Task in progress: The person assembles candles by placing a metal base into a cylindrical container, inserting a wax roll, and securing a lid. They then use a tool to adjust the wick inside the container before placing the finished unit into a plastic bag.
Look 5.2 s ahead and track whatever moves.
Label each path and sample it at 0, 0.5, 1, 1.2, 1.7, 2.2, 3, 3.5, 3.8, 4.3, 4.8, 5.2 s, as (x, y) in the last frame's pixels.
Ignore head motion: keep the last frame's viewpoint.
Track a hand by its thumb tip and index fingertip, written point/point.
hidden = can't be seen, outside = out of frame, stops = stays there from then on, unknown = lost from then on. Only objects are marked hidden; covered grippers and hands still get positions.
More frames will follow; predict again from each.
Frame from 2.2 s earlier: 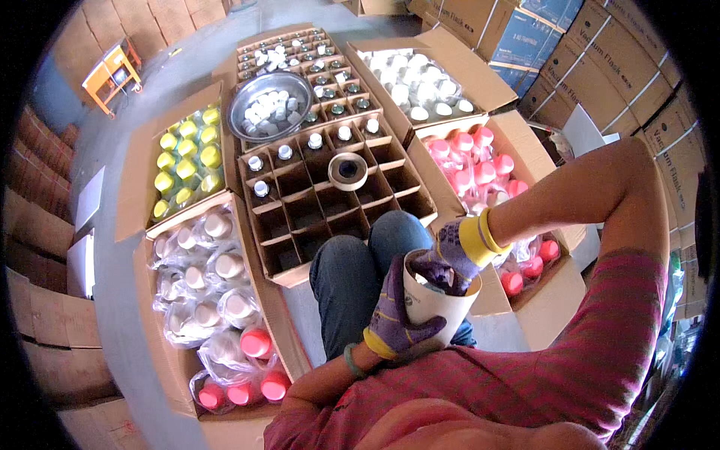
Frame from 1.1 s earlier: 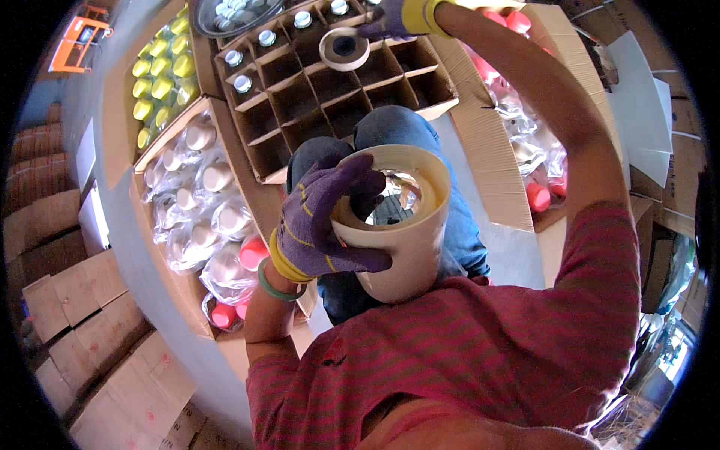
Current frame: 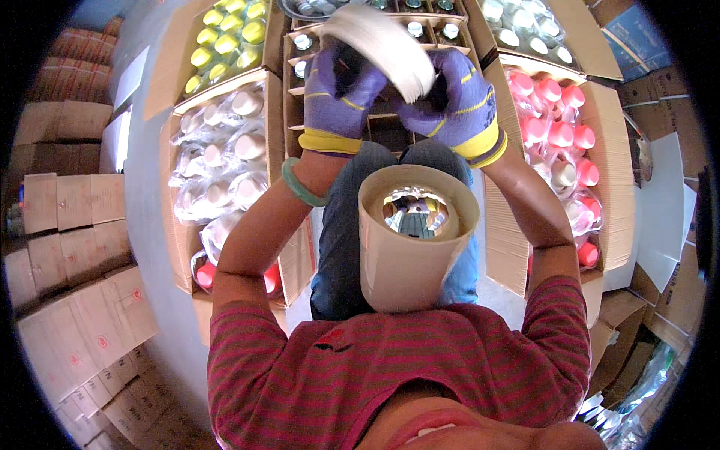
beige threaded round lid: (380, 51) (393, 79) (410, 87) (333, 82) (402, 93) (427, 114) (375, 279) (467, 152) (463, 157) (319, 188) (304, 219) (354, 134)
black threaded plug: (351, 70) (348, 90) (383, 94) hidden hidden hidden hidden (426, 168) (413, 133) (380, 190) (316, 224) (335, 206)
left hand: (387, 75)/(354, 43) (381, 116)/(364, 47) (384, 131)/(368, 57) (334, 107)/(318, 56) (385, 130)/(361, 53) (404, 148)/(397, 72) (348, 164)/(328, 27) (398, 178)/(472, 74) (349, 137)/(381, 53) (393, 122)/(401, 0) (289, 207)/(294, 77) (348, 217)/(302, 75)
right hand: (397, 102)/(420, 58) (446, 89)/(432, 49) (495, 34)/(385, 20) (383, 195)/outside (396, 201)/(423, 8) (448, 144)/(395, 27) (355, 294)/(336, 291) (388, 193)/(418, 5) (396, 236)/(447, 15) (382, 258)/(207, 198) (378, 297)/(268, 143) (388, 279)/(504, 19)

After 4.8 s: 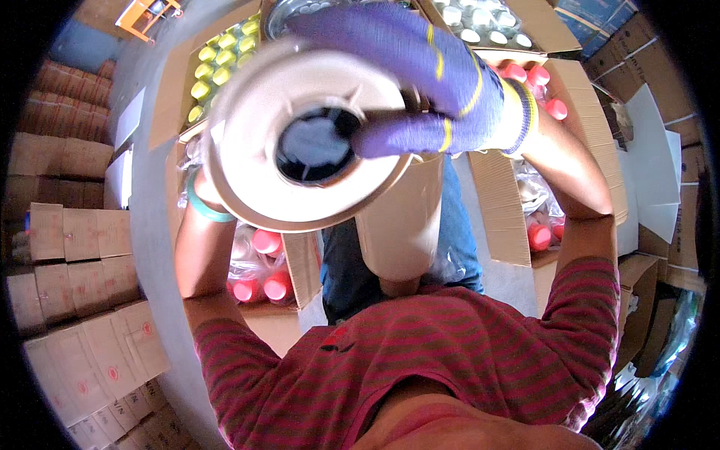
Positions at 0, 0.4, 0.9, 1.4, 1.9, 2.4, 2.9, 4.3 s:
beige threaded round lid: (309, 137) (338, 85) (381, 98) (396, 99) (363, 94) (374, 88) (379, 77) (378, 62)
black threaded plug: (318, 145) (331, 128) (348, 106) (364, 111) (338, 108) (332, 94) (326, 80) (293, 84)
left hand: (300, 118)/(298, 56) (340, 126)/(304, 52) (358, 152)/(331, 69) (369, 159)/(344, 65) (348, 144)/(336, 70) (343, 132)/(306, 55) (339, 126)/(297, 51) (326, 120)/(249, 69)
right hand: (364, 151)/(300, 37) (369, 140)/outside (415, 89)/(395, 8) (463, 72)/(371, 42) (499, 73)/outside (398, 165)/(398, 141) (406, 170)/(379, 48) (408, 115)/(396, 80)

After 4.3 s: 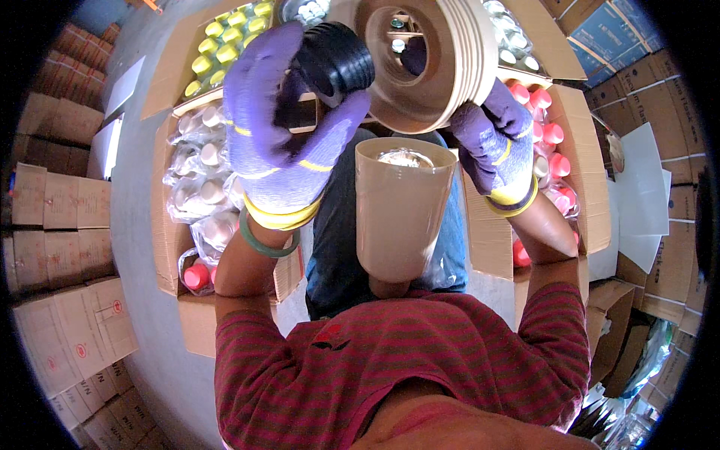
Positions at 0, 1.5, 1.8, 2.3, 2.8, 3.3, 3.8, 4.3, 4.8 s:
beige threaded round lid: (422, 58) (423, 63) (428, 64) (423, 62) (381, 64) (406, 64) (377, 80) (339, 97) (334, 76)
black threaded plug: (335, 61) (364, 62) (367, 64) (372, 65) (337, 74) (357, 62) (350, 78) (346, 88) (342, 64)
left hand: (358, 105)/(294, 34) (386, 105)/(333, 40) (402, 111)/(344, 31) (389, 103)/(352, 33) (349, 85)/(303, 48) (380, 96)/(338, 39) (365, 108)/(336, 49) (338, 97)/(332, 63) (315, 94)/(314, 57)
right hand: (443, 116)/(434, 80) (436, 126)/(429, 78) (436, 133)/(430, 93) (431, 135)/(429, 91) (411, 145)/(411, 60) (444, 87)/(435, 50) (454, 79)/(411, 43) (406, 148)/(337, 31) (410, 135)/(362, 48)

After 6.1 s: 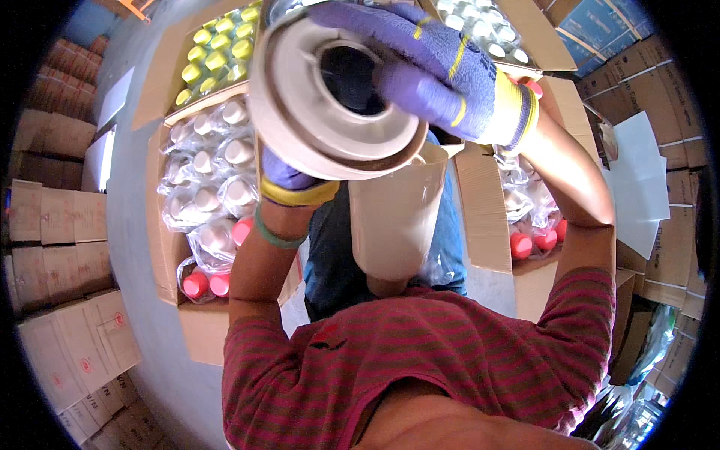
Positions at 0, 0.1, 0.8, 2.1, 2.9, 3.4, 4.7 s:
beige cylindrical flask body: (396, 219) (396, 219) (396, 219) (396, 219) (410, 169) (398, 163) (398, 154)
beige threaded round lid: (338, 92) (320, 89) (425, 103) (402, 91) (411, 153) (385, 149) (383, 144)
black threaded plug: (353, 79) (331, 74) (405, 116) hidden (405, 137) (384, 136) (384, 133)
left hand: (295, 100)/(309, 71) (280, 105)/(294, 75) (400, 146)/(396, 68) (303, 85)/(306, 70) (376, 137)/(393, 117) (353, 124)/(373, 108) (349, 122)/(367, 95)
right hand: (386, 93)/(343, 34) (396, 90)/(366, 51) (464, 29)/(336, 34) (452, 123)/(426, 78) (459, 136)/(414, 136) (444, 128)/(411, 125) (455, 139)/(411, 134)

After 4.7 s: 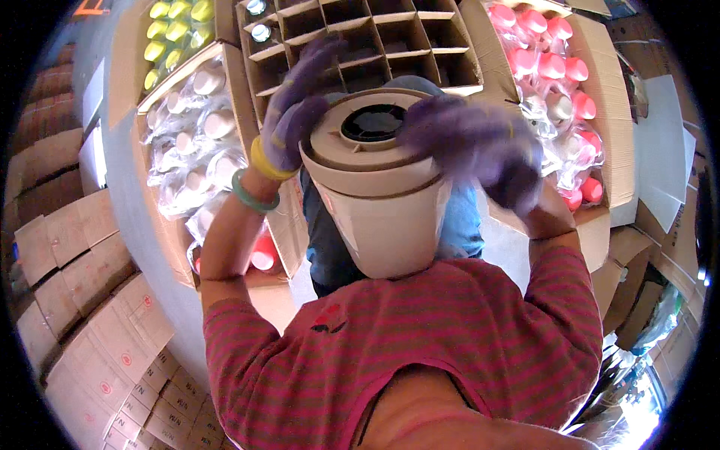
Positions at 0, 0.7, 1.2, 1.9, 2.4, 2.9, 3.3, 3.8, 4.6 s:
beige cylindrical flask body: (385, 223) (399, 226) (403, 222) (415, 237) (413, 242) (404, 231) (405, 233) (383, 255) (407, 245)
beige threaded round lid: (374, 141) (406, 156) (397, 148) (404, 159) (375, 159) (373, 162) (351, 167) (369, 153) (449, 182)
black threaded plug: (374, 123) (406, 135) (403, 128) hidden hidden hidden (347, 142) (364, 136) (449, 164)
pronged metal tool: hidden hidden hidden hidden hidden hidden hidden (522, 96) (546, 94)
left hand: (321, 111)/(345, 61) (325, 156)/(396, 89) (324, 116)/(394, 114) (370, 164)/(383, 143) (330, 151)/(342, 140) (350, 137)/(354, 136) (317, 128)/(335, 134) (344, 234)/(334, 130) (442, 263)/(413, 161)
right hand: (480, 138)/(413, 120) (451, 94)/(412, 87) (458, 127)/(404, 108) (498, 170)/(405, 112) (437, 193)/(379, 136) (450, 189)/(395, 148) (444, 200)/(386, 152) (503, 100)/(521, 80) (524, 110)/(508, 84)

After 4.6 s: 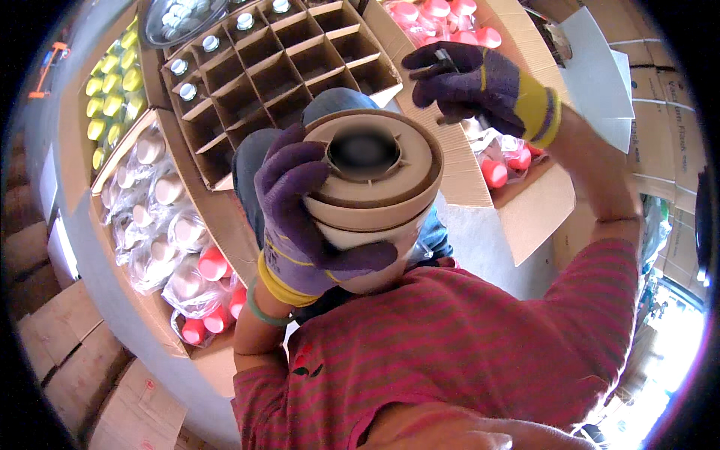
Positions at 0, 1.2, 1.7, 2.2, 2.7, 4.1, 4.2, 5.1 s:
beige cylindrical flask body: (369, 253) (418, 245) (366, 252) (342, 229) (343, 228) (318, 230) (328, 229) (353, 224)
beige threaded round lid: (369, 169) (418, 182) (360, 190) (322, 160) (327, 150) (300, 175) (323, 173) (348, 149)
black threaded plug: (363, 152) (417, 165) (345, 167) (315, 146) (321, 134) hidden hidden (340, 133)
pronged metal tool: (446, 61) (422, 158) hidden hidden hidden hidden hidden (448, 49)
left hand: (394, 250)/(326, 159) (457, 239)/(432, 201) (365, 246)/(307, 180) (244, 187)/(262, 172) (259, 157)/(273, 153) (266, 163)/(281, 172) (279, 162)/(289, 165) (382, 226)/(285, 127)
right hand: (428, 82)/(409, 66) (423, 131)/(434, 123) (347, 147)/(347, 127) (444, 82)/(438, 76) (399, 93)/(365, 74) (350, 177)/(310, 148) (362, 135)/(327, 114) (444, 32)/(436, 46)

